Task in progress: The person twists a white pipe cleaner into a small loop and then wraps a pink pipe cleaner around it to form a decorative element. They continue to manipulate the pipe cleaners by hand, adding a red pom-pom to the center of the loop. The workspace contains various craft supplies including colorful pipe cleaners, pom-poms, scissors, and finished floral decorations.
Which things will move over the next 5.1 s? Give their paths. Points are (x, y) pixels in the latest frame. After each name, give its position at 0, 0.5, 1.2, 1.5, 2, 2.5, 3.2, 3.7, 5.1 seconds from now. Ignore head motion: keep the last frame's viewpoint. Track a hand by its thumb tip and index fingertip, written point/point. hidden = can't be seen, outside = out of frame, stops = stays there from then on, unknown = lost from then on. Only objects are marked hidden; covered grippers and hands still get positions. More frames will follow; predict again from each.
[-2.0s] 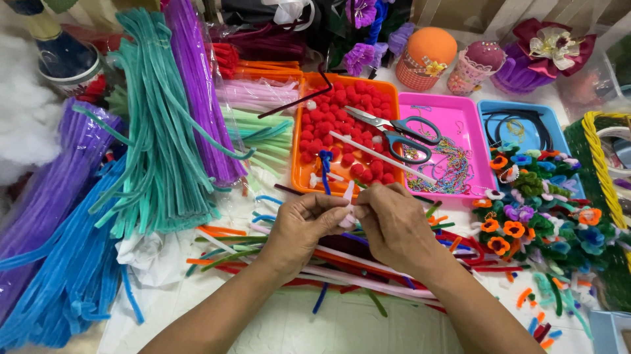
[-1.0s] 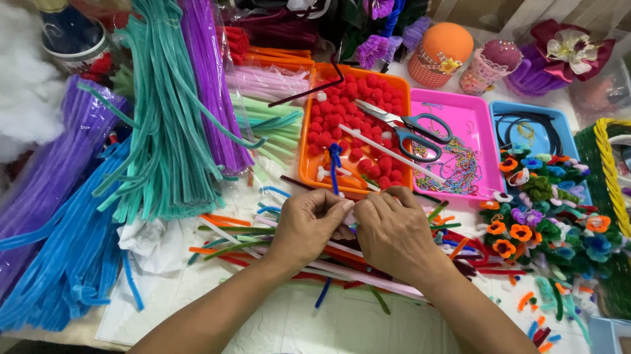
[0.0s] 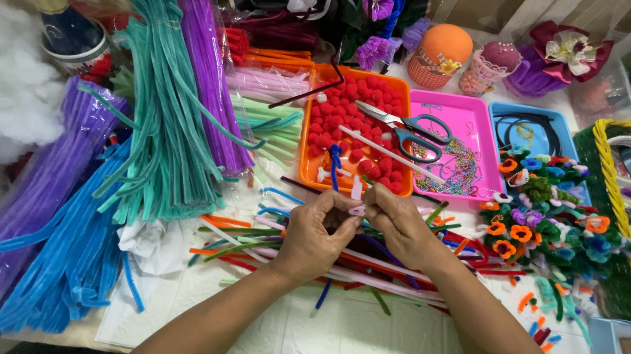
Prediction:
pale pink pipe cleaner flower: (357, 208) (350, 201) (354, 204) (354, 205) (359, 222) (360, 214) (353, 210) (353, 215) (358, 220)
left hand: (357, 218)/(359, 205) (344, 194)/(346, 193) (354, 202)/(352, 199) (355, 204)/(355, 198) (362, 223)/(362, 215) (358, 213)/(356, 213) (355, 201)/(354, 199) (355, 205)/(355, 205) (359, 210)/(357, 211)
right hand: (371, 207)/(370, 216) (367, 203)/(365, 201) (363, 211)/(359, 208) (365, 210)/(362, 215) (370, 223)/(374, 224) (366, 220)/(368, 222) (364, 214)/(361, 221) (361, 215)/(364, 220) (373, 218)/(365, 223)

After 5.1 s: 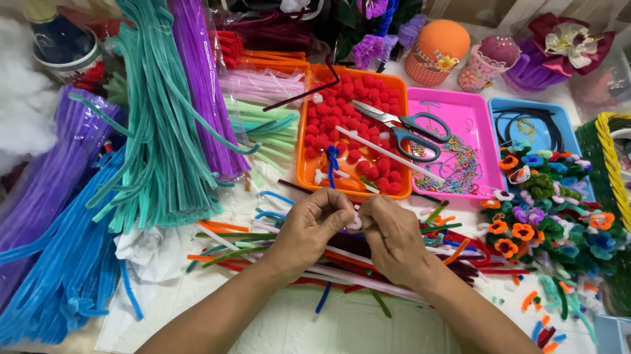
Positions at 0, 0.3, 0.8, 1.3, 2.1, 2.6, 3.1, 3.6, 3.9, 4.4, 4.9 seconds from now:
pale pink pipe cleaner flower: (354, 220) (356, 214) (352, 211) (350, 207) (354, 215) (355, 204) (356, 211) (359, 210) stops
left hand: (355, 210)/(353, 212) (355, 209)/(356, 203) (349, 205)/(349, 203) (343, 198)/(346, 200) (350, 207)/(352, 210) (363, 212)/(362, 201) (354, 219)/(357, 203) (357, 204)/(360, 202) (362, 212)/(363, 200) (362, 210)/(363, 193) (350, 210)/(352, 191)
right hand: (369, 219)/(361, 223) (370, 212)/(359, 217) (356, 212)/(355, 214) (367, 206)/(360, 207) (361, 219)/(361, 222) (369, 209)/(365, 211) (369, 212)/(369, 215) (367, 209)/(364, 214) (373, 210)/(370, 215) (374, 214)/(373, 219) (371, 213)/(369, 210)

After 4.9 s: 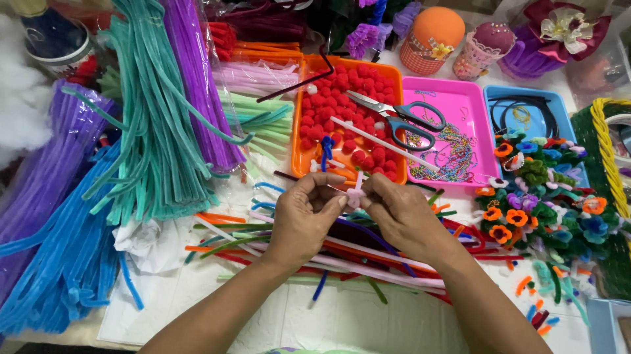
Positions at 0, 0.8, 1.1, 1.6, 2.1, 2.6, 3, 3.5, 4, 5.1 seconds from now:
pale pink pipe cleaner flower: (355, 196) (353, 199) (351, 205) (352, 204) (350, 200) (351, 208) (350, 209) (348, 213) (344, 200) (345, 205)
left hand: (346, 200)/(348, 181) (351, 200)/(353, 186) (349, 202)/(352, 196) (345, 202)/(349, 198) (345, 198)/(349, 195) (350, 209)/(353, 201) (347, 213)/(352, 204) (343, 218)/(349, 209) (345, 201)/(349, 193) (342, 205)/(352, 196)
right hand: (367, 203)/(365, 199) (359, 209)/(360, 216) (358, 204)/(358, 205) (363, 204)/(362, 208) (364, 200)/(359, 205) (364, 207)/(361, 210) (366, 211)/(364, 214) (362, 211)/(364, 216) (357, 196)/(351, 194) (360, 211)/(365, 218)

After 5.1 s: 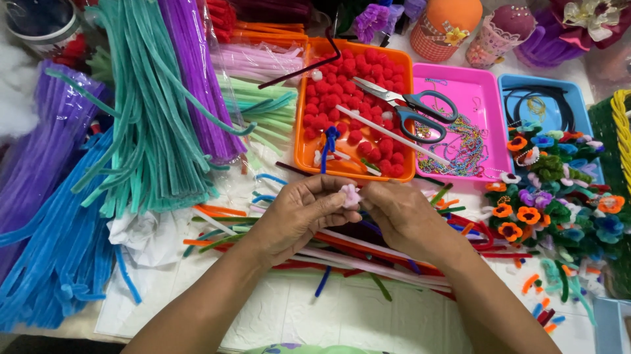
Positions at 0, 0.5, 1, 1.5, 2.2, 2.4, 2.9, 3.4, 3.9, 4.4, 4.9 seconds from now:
pale pink pipe cleaner flower: (350, 197) (383, 147) stops
red pipe cleaner: hidden hidden hidden hidden hidden hidden (357, 201) (357, 201) (388, 187) (375, 273) (383, 272)
short teal pipe cleaner: hidden hidden hidden hidden (383, 200) (383, 200) (379, 198) (389, 205) (426, 184) (402, 229) (402, 229)
pile of assorted pipe cleaners: (347, 246) (347, 246) (347, 246) (347, 233) (356, 235) (361, 236) (366, 237) (365, 236) (363, 239) (362, 242) (363, 245)
left hand: (346, 197)/(356, 187) (318, 161)/(325, 151) (320, 163)/(327, 157) (335, 192)/(344, 185) (351, 224)/(351, 210) (351, 224)/(353, 206) (346, 229)/(344, 210) (354, 204)/(351, 189) (338, 198)/(339, 194) (334, 181)/(339, 190) (319, 186)/(329, 195)
right hand: (365, 202)/(369, 210) (393, 152)/(392, 150) (386, 153)/(384, 139) (382, 220)/(383, 208) (397, 208)/(396, 196) (390, 211)/(393, 203) (379, 211)/(385, 210) (394, 205)/(393, 206) (443, 183)/(438, 185) (406, 249)/(395, 236) (427, 256)/(422, 257)

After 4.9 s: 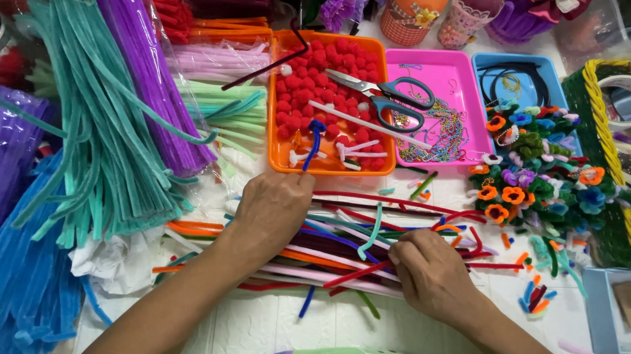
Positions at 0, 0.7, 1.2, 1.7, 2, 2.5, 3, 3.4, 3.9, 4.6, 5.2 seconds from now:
red pipe cleaner: (357, 274) (379, 255) (372, 253) (354, 184) (378, 150) (343, 136) (332, 151) (330, 170) (311, 177) (318, 242) (338, 211)
short teal pipe cleaner: (374, 231) (374, 231) (374, 231) (362, 187) (387, 166) (374, 159) (360, 178) (362, 200) (327, 178) hidden hidden
pile of assorted pipe cleaners: (333, 250) (341, 254) (337, 253) (336, 257) (340, 256) (333, 250) (330, 237) (339, 246) stops
left hand: (286, 192)/(297, 200) (312, 202)/(317, 210) (317, 201)/(321, 207) (321, 171)/(324, 180) (330, 219)/(323, 194) (358, 278)/(369, 271) (362, 264)/(372, 239) (340, 192)/(334, 181) (321, 186)/(318, 186) (286, 244)/(283, 243) (350, 219)/(348, 209)
right hand: (399, 254)/(395, 255) (432, 213)/(427, 214) (408, 203)/(408, 204) (360, 199)/(373, 200) (382, 166)/(377, 179) (354, 157)/(390, 165) (343, 170)/(370, 175) (339, 181)/(367, 199) (337, 183)/(342, 194) (321, 202)/(292, 185) (358, 206)/(349, 211)

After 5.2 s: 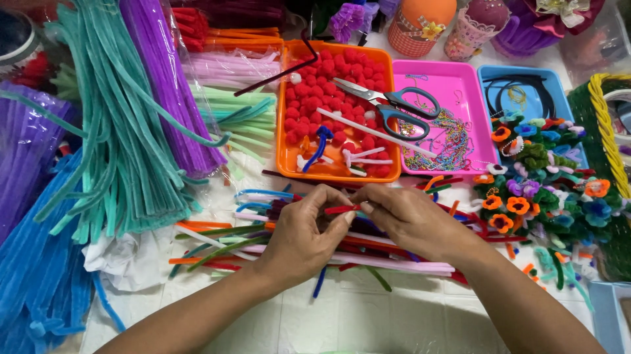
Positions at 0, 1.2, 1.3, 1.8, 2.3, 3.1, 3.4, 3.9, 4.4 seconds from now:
pale pink pipe cleaner flower: (354, 157) (365, 117) (367, 116) (324, 117) (340, 132) (342, 142) (339, 137) (331, 141) (334, 158)
red pipe cleaner: (341, 209) (383, 118) (382, 120) hidden hidden hidden hidden hidden hidden
left hand: (352, 216)/(351, 207) (379, 138)/(371, 119) (379, 132)/(371, 120) (354, 123)/(350, 110) (359, 132)/(359, 139) (346, 145)/(346, 140) (368, 148)/(369, 145) (369, 140)/(363, 141) (369, 174)/(359, 177)
right hand: (360, 204)/(351, 210) (377, 131)/(379, 132) (379, 130)/(380, 131) (395, 136)/(388, 150) (394, 144)/(388, 162) (370, 161)/(366, 164) (389, 153)/(394, 172) (379, 157)/(385, 177) (402, 173)/(390, 179)

